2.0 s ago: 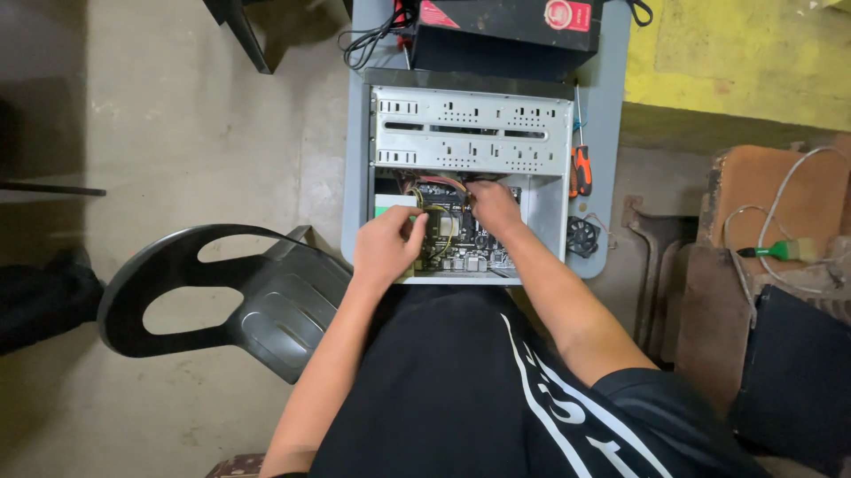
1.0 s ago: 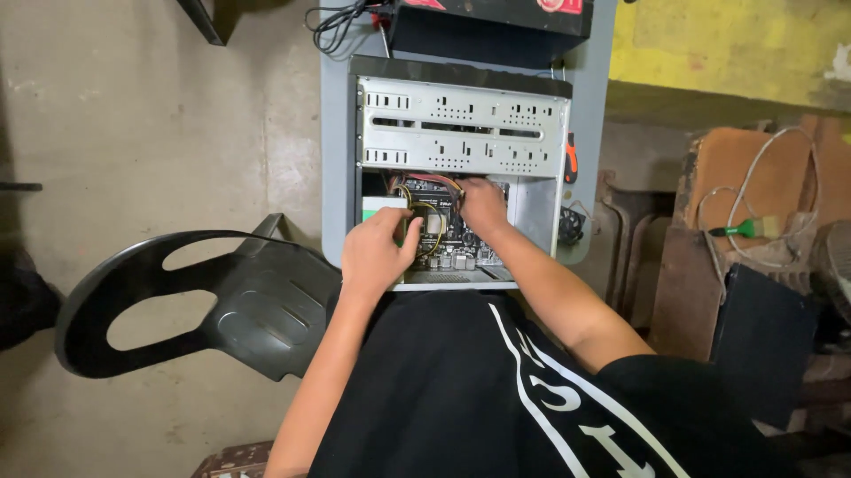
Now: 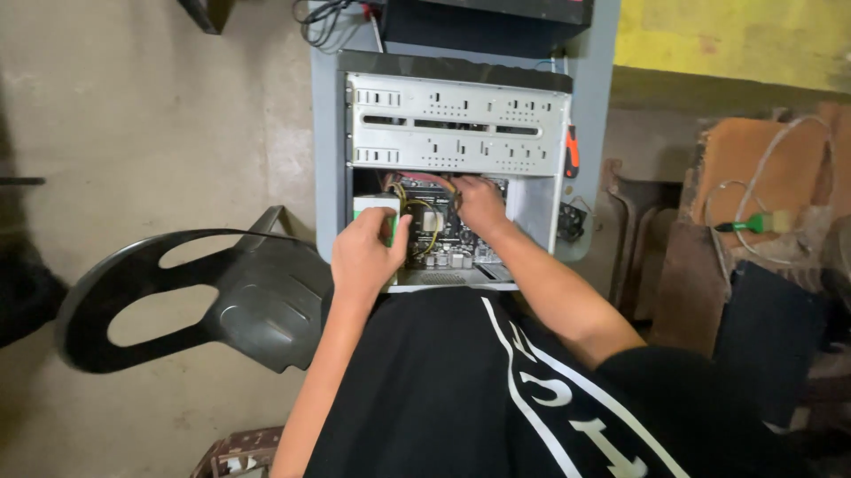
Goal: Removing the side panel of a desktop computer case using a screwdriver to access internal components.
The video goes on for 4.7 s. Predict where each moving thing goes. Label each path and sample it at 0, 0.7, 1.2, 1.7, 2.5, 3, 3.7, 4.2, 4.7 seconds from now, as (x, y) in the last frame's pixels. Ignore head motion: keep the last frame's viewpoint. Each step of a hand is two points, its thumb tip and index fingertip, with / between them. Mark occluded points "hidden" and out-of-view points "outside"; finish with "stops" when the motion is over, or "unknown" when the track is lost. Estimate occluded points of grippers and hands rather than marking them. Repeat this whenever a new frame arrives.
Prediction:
bundle of multicolored power cables: (433, 181) (426, 173) (429, 178) (424, 178) (441, 192) (438, 193) (435, 203) (433, 210) (440, 206)
left hand: (407, 218)/(395, 217) (406, 218)/(396, 215) (409, 217)/(398, 214) (421, 219)/(419, 210) (437, 218)/(428, 192) (435, 221)/(423, 176) (424, 207)/(410, 193) (429, 200)/(421, 186) (449, 220)/(417, 183)
right hand: (458, 192)/(447, 182) (450, 190)/(442, 174) (466, 185)/(465, 177) (443, 175)/(454, 174) (457, 173)/(458, 183) (460, 177)/(460, 186) (462, 193)/(459, 200) (471, 206)/(471, 213) (474, 195)/(476, 198)

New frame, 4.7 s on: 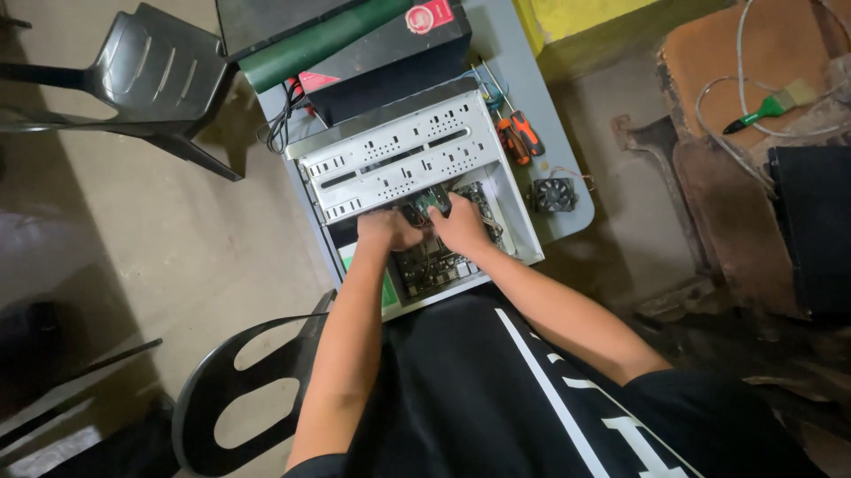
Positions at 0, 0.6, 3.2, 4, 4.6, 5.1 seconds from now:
hard drive with green circuit board: (427, 206) (428, 209) (499, 30) stops
bundle of multicolored power cables: (418, 228) hidden (402, 215) stops
left hand: (427, 236)/(395, 218) (404, 220)/(397, 217) (473, 387)/(454, 385) (345, 269)/(338, 261) stops
right hand: (436, 206)/(444, 208) (435, 215)/(436, 219) (510, 33)/(515, 13) (496, 187)/(488, 184) (412, 274)/(412, 273) (424, 269)/(433, 275)

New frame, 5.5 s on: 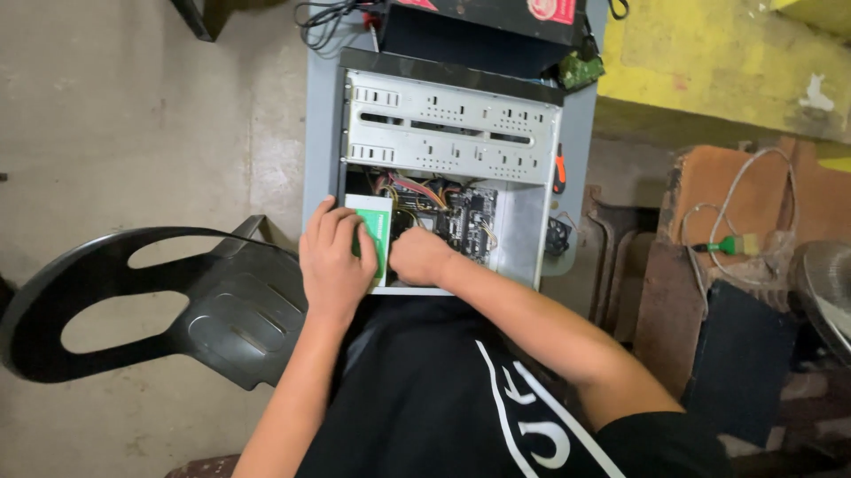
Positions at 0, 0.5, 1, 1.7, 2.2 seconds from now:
bundle of multicolored power cables: (419, 190) (431, 188) (430, 189) (429, 188) (453, 191)
left hand: (359, 225)/(359, 223) (365, 225)/(364, 224) (367, 224)/(365, 221) (367, 226)/(366, 225) (383, 230)/(381, 229)
right hand: (399, 264)/(407, 269) (460, 215)/(450, 192) (436, 199)/(440, 201) (436, 185)/(437, 182) (549, 240)/(545, 233)

